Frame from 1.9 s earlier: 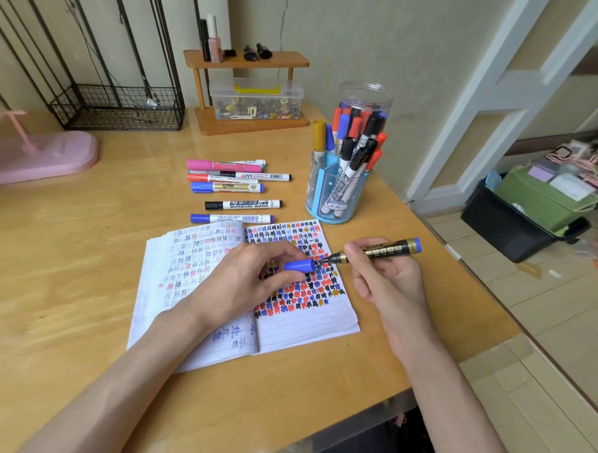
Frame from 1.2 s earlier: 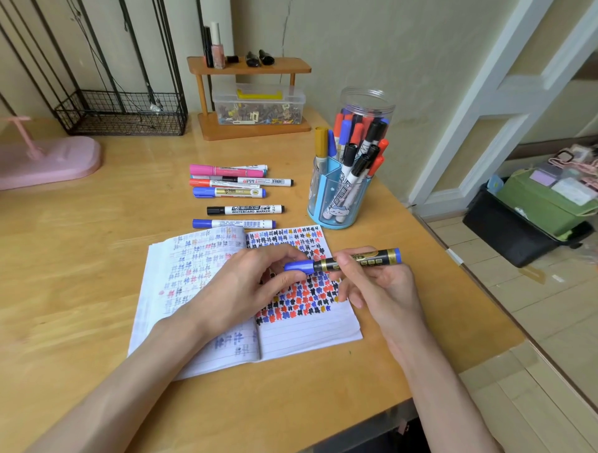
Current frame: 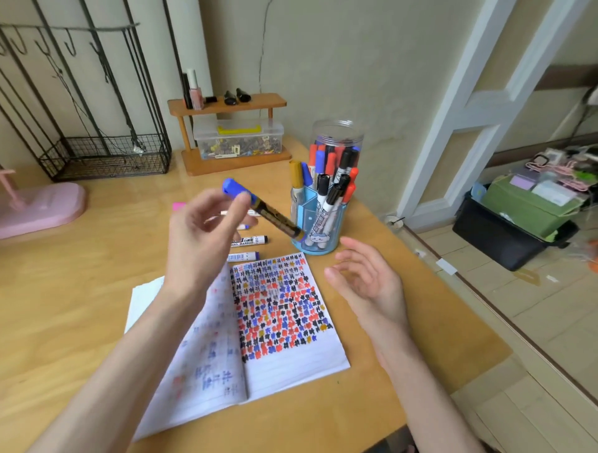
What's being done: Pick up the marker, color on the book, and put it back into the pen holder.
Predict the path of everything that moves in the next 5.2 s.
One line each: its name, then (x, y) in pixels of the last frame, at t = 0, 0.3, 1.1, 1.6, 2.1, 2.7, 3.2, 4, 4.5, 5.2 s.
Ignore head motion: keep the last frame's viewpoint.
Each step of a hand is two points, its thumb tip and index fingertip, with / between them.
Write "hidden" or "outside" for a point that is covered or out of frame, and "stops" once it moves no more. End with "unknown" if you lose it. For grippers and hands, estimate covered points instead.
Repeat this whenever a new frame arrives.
black and gold marker with blue ends: (269, 214) (285, 149) (314, 151) (318, 172) stops
black whiteboard marker: (246, 241) (246, 241) (246, 241) (246, 241) (246, 241) (233, 243) (309, 274) (336, 289) (332, 279) (336, 285)
black marker cap: (198, 247) (198, 247) (198, 247) (198, 247) hidden hidden (270, 275) (287, 288) (299, 297) (291, 301)
left hand: (246, 196)/(248, 200) (267, 127)/(270, 128) (304, 126)/(304, 122) (316, 154)/(313, 135) (226, 208)/(238, 201) (199, 245)/(205, 247) (269, 279)/(271, 271) (303, 307)/(302, 330) (307, 303)/(285, 314) (309, 307)/(308, 348)
right hand: (326, 272)/(341, 239) (321, 276)/(336, 247) (320, 274)/(332, 248) (321, 275)/(331, 250) (319, 278)/(329, 253) (320, 276)/(329, 255) (316, 274)/(310, 272) (315, 289)/(310, 303) (323, 270)/(320, 303) (325, 277)/(314, 301)

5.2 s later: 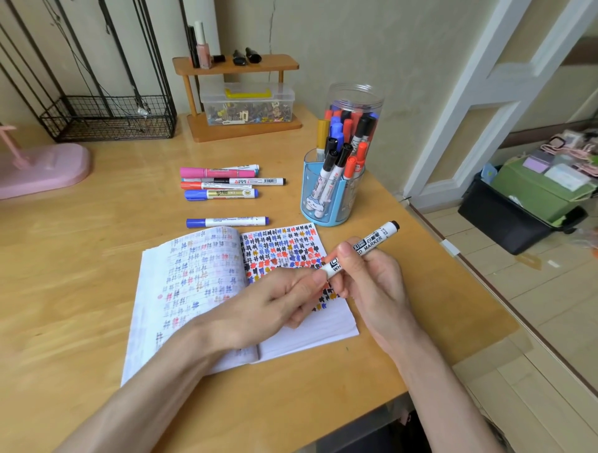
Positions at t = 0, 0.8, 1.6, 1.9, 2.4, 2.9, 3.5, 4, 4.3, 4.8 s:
black whiteboard marker: (355, 250) (343, 247) (330, 252) (319, 243) (324, 252) (321, 250) (317, 256) (387, 219) (355, 245) (352, 251)
black marker cap: (306, 266) (297, 270) (299, 289) (289, 276) (290, 290) (293, 291) (288, 292) (284, 293) (293, 282) (285, 271)
left hand: (323, 274)/(321, 312) (315, 269)/(306, 297) (332, 321)/(296, 301) (308, 288)/(285, 300) (313, 297)/(282, 302) (323, 301)/(289, 304) (319, 310)/(291, 312) (311, 305)/(276, 303) (319, 298)/(303, 303) (294, 287)/(290, 268)
right hand: (340, 245)/(327, 269) (331, 238)/(321, 269) (319, 249)/(319, 267) (314, 240)/(314, 223) (288, 229)/(350, 244) (282, 239)/(341, 248) (278, 259)/(341, 249) (367, 192)/(420, 209) (342, 215)/(370, 234) (372, 222)/(344, 245)

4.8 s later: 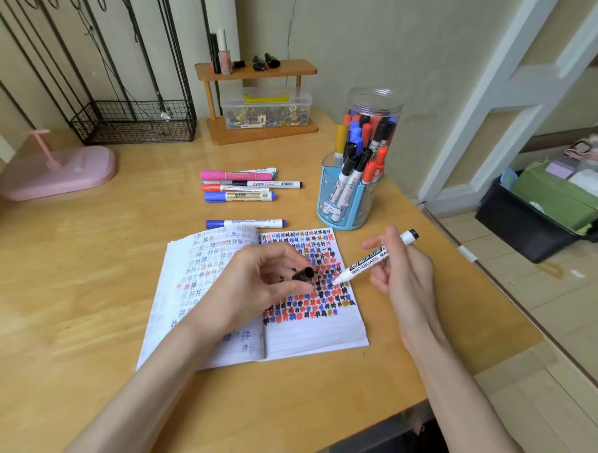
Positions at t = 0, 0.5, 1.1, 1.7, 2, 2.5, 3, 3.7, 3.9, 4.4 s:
black whiteboard marker: (376, 257) (395, 266) (387, 278) (386, 279) (385, 279) (397, 274) (396, 274) (377, 276) (373, 278) (373, 279)
black marker cap: (304, 275) (308, 276) (314, 286) (313, 287) (313, 288) (311, 289) (315, 287) (319, 282) (318, 282) (323, 279)
left hand: (312, 290)/(308, 271) (312, 290)/(311, 273) (319, 296)/(318, 285) (319, 297)/(318, 286) (319, 298)/(318, 286) (317, 299)/(309, 288) (322, 297)/(315, 289) (323, 291)/(317, 282) (325, 290)/(324, 281) (322, 278)/(322, 287)
right hand: (391, 227)/(362, 250) (369, 265)/(363, 273) (351, 288)/(358, 295) (350, 291)/(358, 297) (350, 289)/(356, 296) (359, 280)/(363, 288) (368, 267)/(367, 272) (364, 274)/(355, 275) (359, 280)/(351, 275) (355, 282)/(350, 272)

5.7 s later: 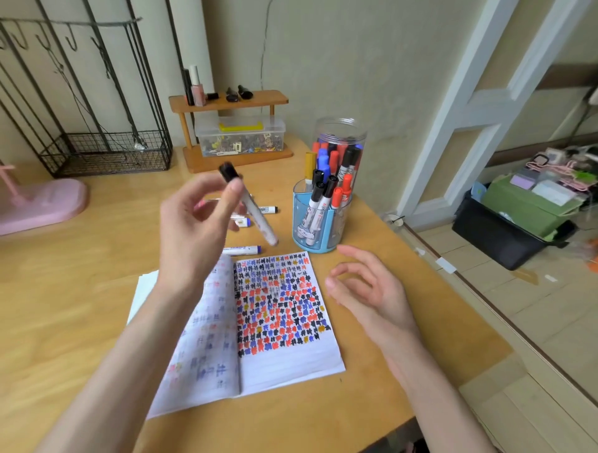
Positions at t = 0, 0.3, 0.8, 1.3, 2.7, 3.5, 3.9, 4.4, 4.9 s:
black whiteboard marker: (252, 207) (265, 154) (305, 204) stops
white marker with blue ends: (238, 250) (238, 250) (238, 250) (238, 250) (322, 266) (316, 271) (307, 275) (310, 275) (304, 275)
black marker cap: (229, 172) (235, 126) (308, 180) stops
blue marker cap: (188, 255) (188, 255) (188, 255) hidden (287, 286) (287, 295) (282, 297) (276, 300) (270, 302)
left hand: (240, 184)/(243, 188) (242, 134)/(248, 133) (310, 188)/(305, 178) (213, 250)/(221, 244) (294, 290)/(287, 307) (302, 301)/(292, 312) (299, 295)/(276, 317) (297, 294)/(274, 322) (290, 302)/(289, 307)
right hand: (326, 282)/(338, 248) (317, 277)/(326, 249) (317, 275)/(326, 250) (316, 276)/(323, 253) (318, 259)/(302, 273) (317, 263)/(302, 283) (313, 261)/(308, 293) (318, 260)/(317, 291) (309, 261)/(299, 284)

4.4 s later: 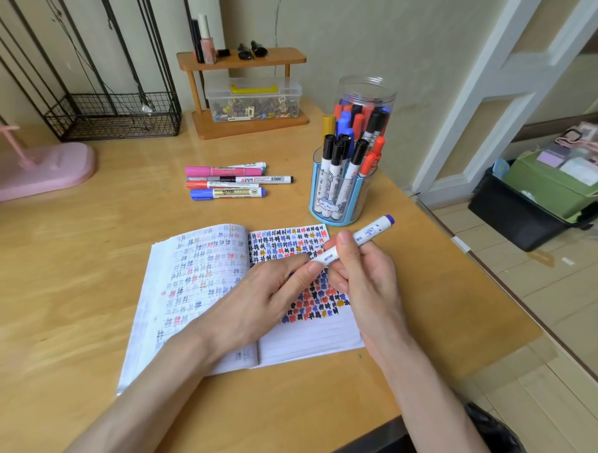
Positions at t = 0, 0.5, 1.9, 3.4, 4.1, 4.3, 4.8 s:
white marker with blue ends: (348, 245) (337, 244) (294, 258) (289, 261) (285, 267) (285, 268) (217, 239)
blue marker cap: (297, 272) (291, 275) (323, 249) (340, 247) (334, 247) (333, 249) (371, 239)
left hand: (318, 267)/(293, 295) (311, 275)/(308, 281) (305, 269)/(299, 249) (305, 272)/(299, 256) (299, 260)/(285, 286) (295, 261)/(283, 291) (217, 222)/(225, 256)
right hand: (342, 232)/(341, 265) (333, 232)/(320, 257) (322, 212)/(340, 251) (314, 235)/(340, 267) (310, 239)/(337, 268) (309, 238)/(334, 270) (358, 227)/(386, 252)

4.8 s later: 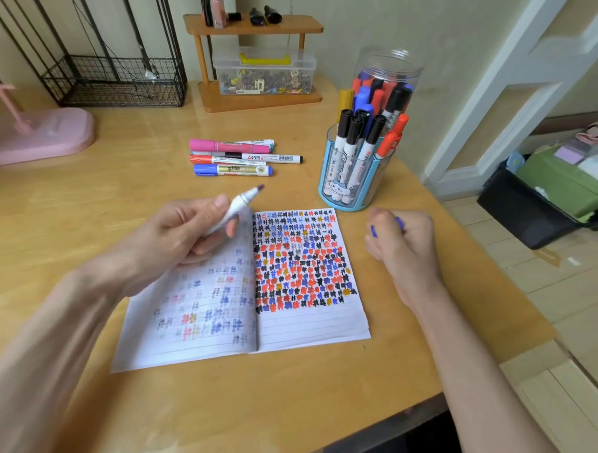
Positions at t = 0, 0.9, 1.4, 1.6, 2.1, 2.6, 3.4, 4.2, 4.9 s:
white marker with blue ends: (221, 217) (294, 233) (300, 241) (315, 246) (401, 221) (403, 257) (397, 262) (397, 263) (411, 259)
blue marker cap: (387, 226) hidden hidden hidden (291, 243) (302, 262) (318, 298) (316, 298) (310, 274)
left hand: (221, 198)/(228, 236) (295, 239)/(308, 252) (307, 244)/(303, 260) (310, 251)/(313, 246) (299, 254)/(307, 245) (320, 272)/(287, 275) (332, 305)/(329, 301) (332, 308)/(326, 302) (320, 275)/(320, 280)
right hand: (372, 213)/(402, 241) (301, 250)/(293, 232) (326, 246)/(301, 217) (334, 246)/(319, 223) (379, 235)/(374, 253) (371, 267)/(369, 278) (361, 277)/(362, 282) (363, 277)/(362, 283) (378, 268)/(373, 276)

